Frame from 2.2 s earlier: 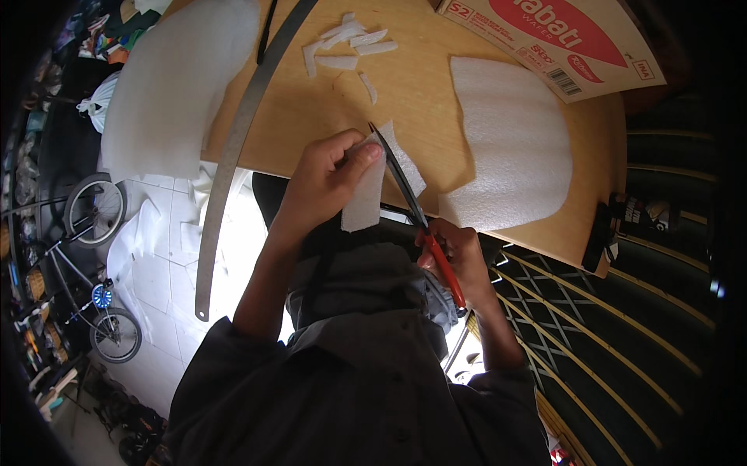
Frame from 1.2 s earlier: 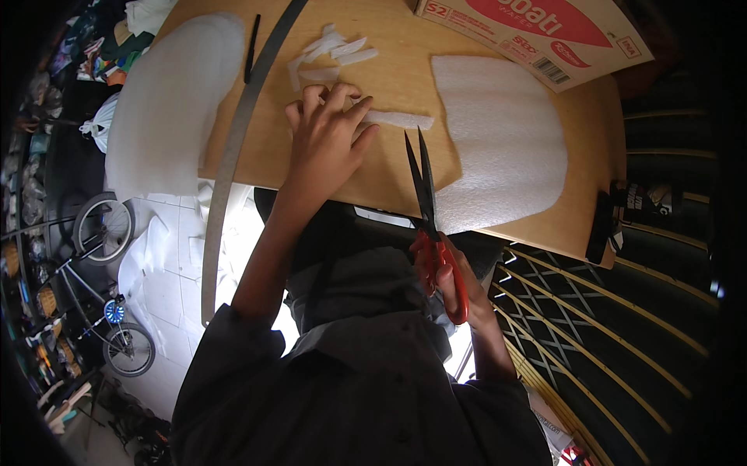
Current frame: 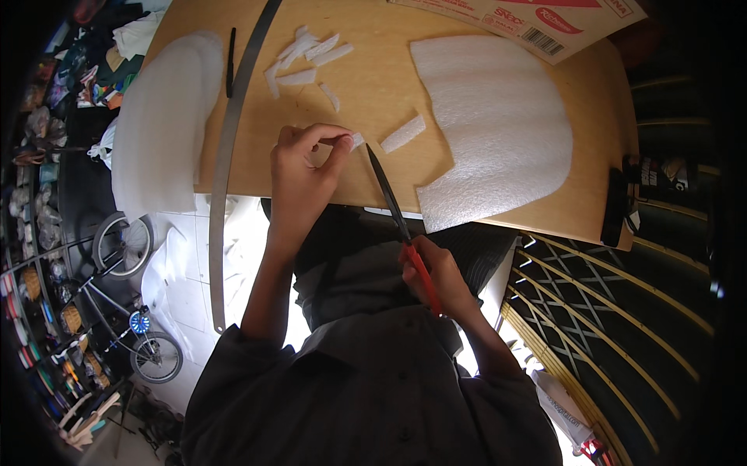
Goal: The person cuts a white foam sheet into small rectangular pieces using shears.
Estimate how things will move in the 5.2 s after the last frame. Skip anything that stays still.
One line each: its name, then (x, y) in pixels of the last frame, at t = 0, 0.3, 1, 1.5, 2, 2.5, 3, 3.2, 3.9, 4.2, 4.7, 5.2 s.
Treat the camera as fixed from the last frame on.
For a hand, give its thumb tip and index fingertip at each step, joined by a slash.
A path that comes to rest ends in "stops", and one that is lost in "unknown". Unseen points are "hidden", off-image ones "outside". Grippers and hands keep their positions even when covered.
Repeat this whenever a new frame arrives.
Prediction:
red-handled shears: (407, 239) (438, 251) (430, 246) (419, 235) (408, 238) (465, 240) (452, 245) (449, 254) (407, 263) (404, 258) (397, 250) (396, 252)
wide white foam piece: hidden (294, 162) (294, 162) (294, 162) (294, 162) (294, 162) (294, 162) (294, 162) (326, 159) (337, 161) (348, 160) (351, 158)
short white foam strip: (404, 133) (408, 130) (410, 145) (411, 166) (411, 155) (412, 153) (349, 82) stops
left hand: (350, 144)/(348, 137) (388, 140)/(383, 135) (391, 162)/(386, 148) (390, 183)/(388, 170) (359, 166)/(355, 154) (413, 163)/(410, 143) (327, 81)/(324, 57) (294, 93)/(293, 69) (353, 201)/(322, 155) (351, 202)/(340, 163) (363, 206)/(345, 176) (359, 193)/(343, 192)
right hand: (406, 263)/(406, 261) (425, 295)/(428, 278) (418, 292)/(429, 270) (408, 271)/(419, 264) (409, 270)/(411, 261) (471, 286)/(448, 270) (457, 287)/(442, 273) (449, 295)/(438, 279) (401, 311)/(405, 281) (394, 306)/(403, 274) (389, 296)/(399, 269) (393, 296)/(396, 266)

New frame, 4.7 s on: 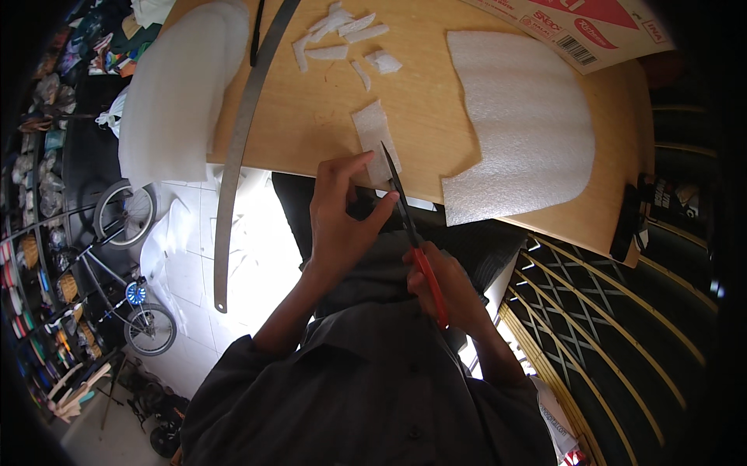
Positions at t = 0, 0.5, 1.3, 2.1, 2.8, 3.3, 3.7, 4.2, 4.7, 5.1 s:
red-handled shears: (413, 240) (412, 241) (419, 235) (415, 238) (419, 245) (431, 245) (431, 239) (428, 244) (436, 234) (430, 218)
wide white foam piece: (376, 141) (378, 140) (421, 132) (418, 138) (415, 142) (413, 147) (415, 142) (417, 143) (428, 152) (417, 149)
left hand: (385, 190)/(370, 157) (381, 177)/(365, 174) (405, 163)/(397, 166) (409, 176)/(404, 183) (409, 164)/(403, 176) (408, 173)/(397, 185) (403, 152)/(398, 160) (401, 150)/(395, 161) (418, 161)/(408, 169) (400, 155)/(393, 161)
right hand: (401, 286)/(412, 259) (404, 286)/(410, 256) (412, 272)/(417, 252) (399, 274)/(409, 257) (406, 281)/(416, 271) (423, 287)/(430, 274) (426, 273)/(435, 264) (423, 273)/(429, 268) (423, 271)/(433, 262) (413, 257)/(434, 247)

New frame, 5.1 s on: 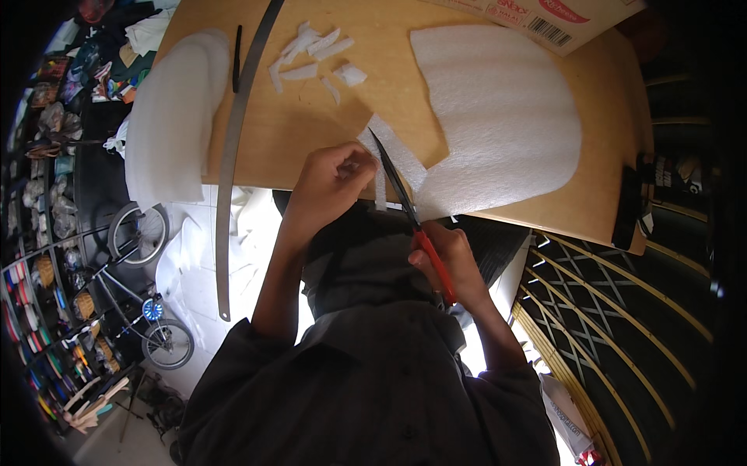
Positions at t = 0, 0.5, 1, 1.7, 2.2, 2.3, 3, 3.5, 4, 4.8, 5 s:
red-handled shears: (414, 221) (414, 232) (416, 214) (460, 249) (438, 254) (427, 250) (414, 238) (423, 231) (410, 242) (403, 217) (418, 216)
wide white foam piece: (392, 155) (392, 163) (423, 151) (420, 151) (397, 133) (402, 144) (403, 159) (390, 134) stops
long thin white foam strip: hidden (386, 187) (396, 200) (299, 108) stops
tiny white foam piece: hidden hidden hidden hidden hidden hidden hidden (350, 152) (359, 159) (313, 120) (323, 120)
left hand: (376, 162)/(371, 169) (367, 153)/(364, 167) (371, 173)/(364, 184) (399, 143)/(415, 122) (376, 148)/(385, 126) (378, 158)/(384, 135) (372, 178)/(371, 174) (340, 168)/(350, 158) (348, 173)/(357, 163) (322, 148)/(321, 133) (332, 141)/(331, 126)
right hand: (399, 260)/(422, 250) (397, 266)/(418, 252) (401, 246)/(419, 242) (467, 297)/(453, 277) (426, 301)/(430, 270) (413, 298)/(424, 268) (406, 260)/(413, 263) (408, 270)/(418, 256) (400, 285)/(404, 264) (388, 253)/(396, 241) (403, 251)/(407, 243)

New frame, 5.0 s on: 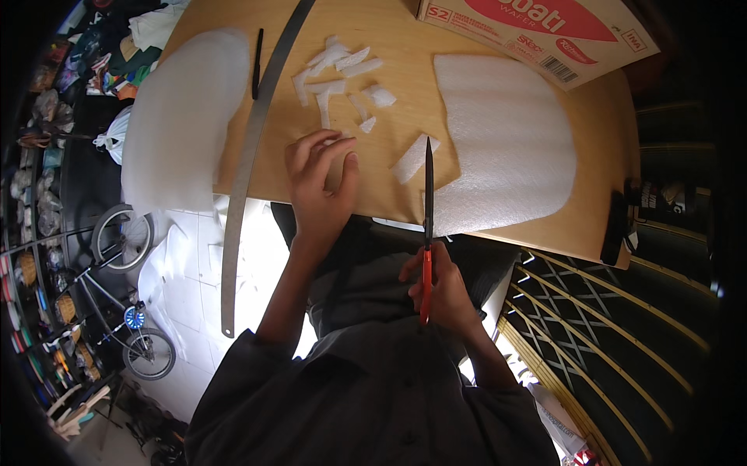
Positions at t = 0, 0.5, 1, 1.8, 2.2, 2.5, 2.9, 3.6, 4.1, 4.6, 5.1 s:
red-handled shears: (428, 236) (441, 255) (432, 264) (436, 267) (436, 263) (437, 264) (437, 264) (429, 250) stops
wide white foam piece: (414, 158) (414, 158) (414, 158) (414, 158) (412, 156) (417, 164) (414, 161) (423, 176) stops
tiny white foam piece: (352, 139) (373, 141) stops
left hand: (355, 160)/(356, 145) (357, 154)/(358, 139) outside (395, 175)/(385, 152) (395, 183)/(388, 166) (395, 190)/(388, 172) (393, 187)/(386, 168) (397, 202)/(395, 181) (396, 194)/(396, 176) stops
right hand: (414, 269)/(417, 262) (421, 300)/(434, 276) (428, 302)/(429, 279) (427, 310)/(428, 283) (432, 311)/(429, 280) (430, 313)/(434, 284) (433, 314)/(433, 282) (431, 291)/(426, 277) (428, 285)/(425, 276) (421, 281)/(424, 278) (421, 280)/(423, 280)

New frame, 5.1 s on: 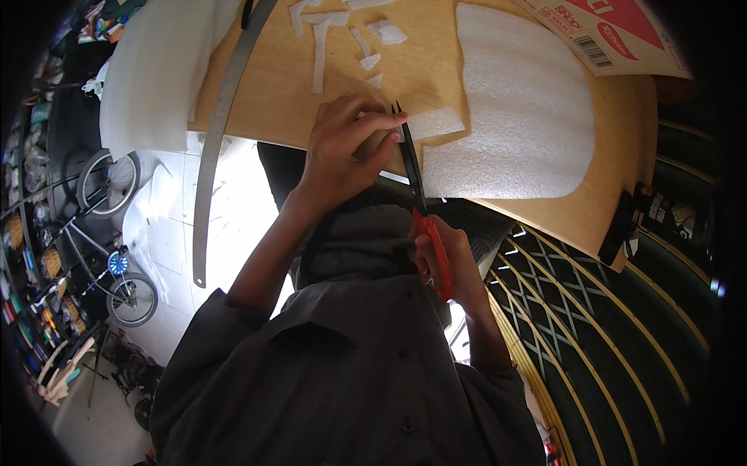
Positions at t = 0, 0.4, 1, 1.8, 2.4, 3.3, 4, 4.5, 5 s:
red-handled shears: (420, 206) (419, 206) (419, 205) (416, 205) (404, 199) (431, 226) (414, 220) (412, 217) (421, 212)
wide white foam piece: (430, 123) (428, 124) (427, 124) (421, 120) (422, 119) (411, 109) (426, 131) (428, 142) (439, 96)
left hand: (391, 138)/(403, 120) (391, 137)/(400, 120) (387, 136)/(396, 123) (385, 132)/(388, 114) (366, 117)/(359, 105) (386, 129)/(384, 104) (390, 130)/(394, 124) (400, 137)/(394, 128) (404, 136)/(397, 131)
right hand: (410, 241)/(413, 241) (409, 240)/(412, 238) (408, 243)/(414, 238) (404, 239)/(413, 239) (396, 236)/(407, 225) (417, 269)/(429, 246) (403, 262)/(414, 231) (410, 249)/(410, 219) (411, 242)/(416, 236)

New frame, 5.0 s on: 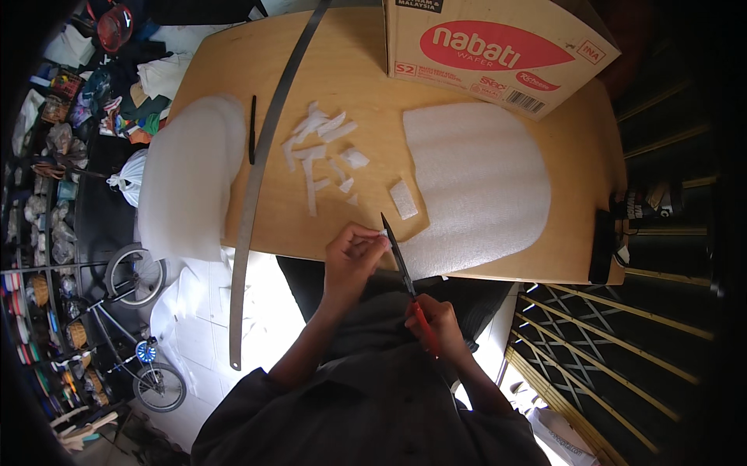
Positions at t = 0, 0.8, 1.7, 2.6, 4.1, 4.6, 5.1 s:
red-handled shears: (412, 294) (429, 299) (428, 291) (393, 288) (406, 294) (405, 294) (399, 291)
wide white foam piece: (404, 199) (404, 199) (392, 242) (327, 234) (353, 234) (363, 234) (367, 233)
left hand: (381, 238)/(376, 235) (373, 204)/(385, 184) (391, 255)/(388, 234) (338, 245)/(324, 229) (348, 237)/(343, 225) (355, 236)/(352, 222) (357, 233)/(352, 223)
right hand: (408, 319)/(411, 314) (421, 327)/(423, 314) (419, 332)/(420, 307) (390, 324)/(389, 300) (407, 330)/(405, 307) (408, 330)/(407, 310) (401, 323)/(404, 313)

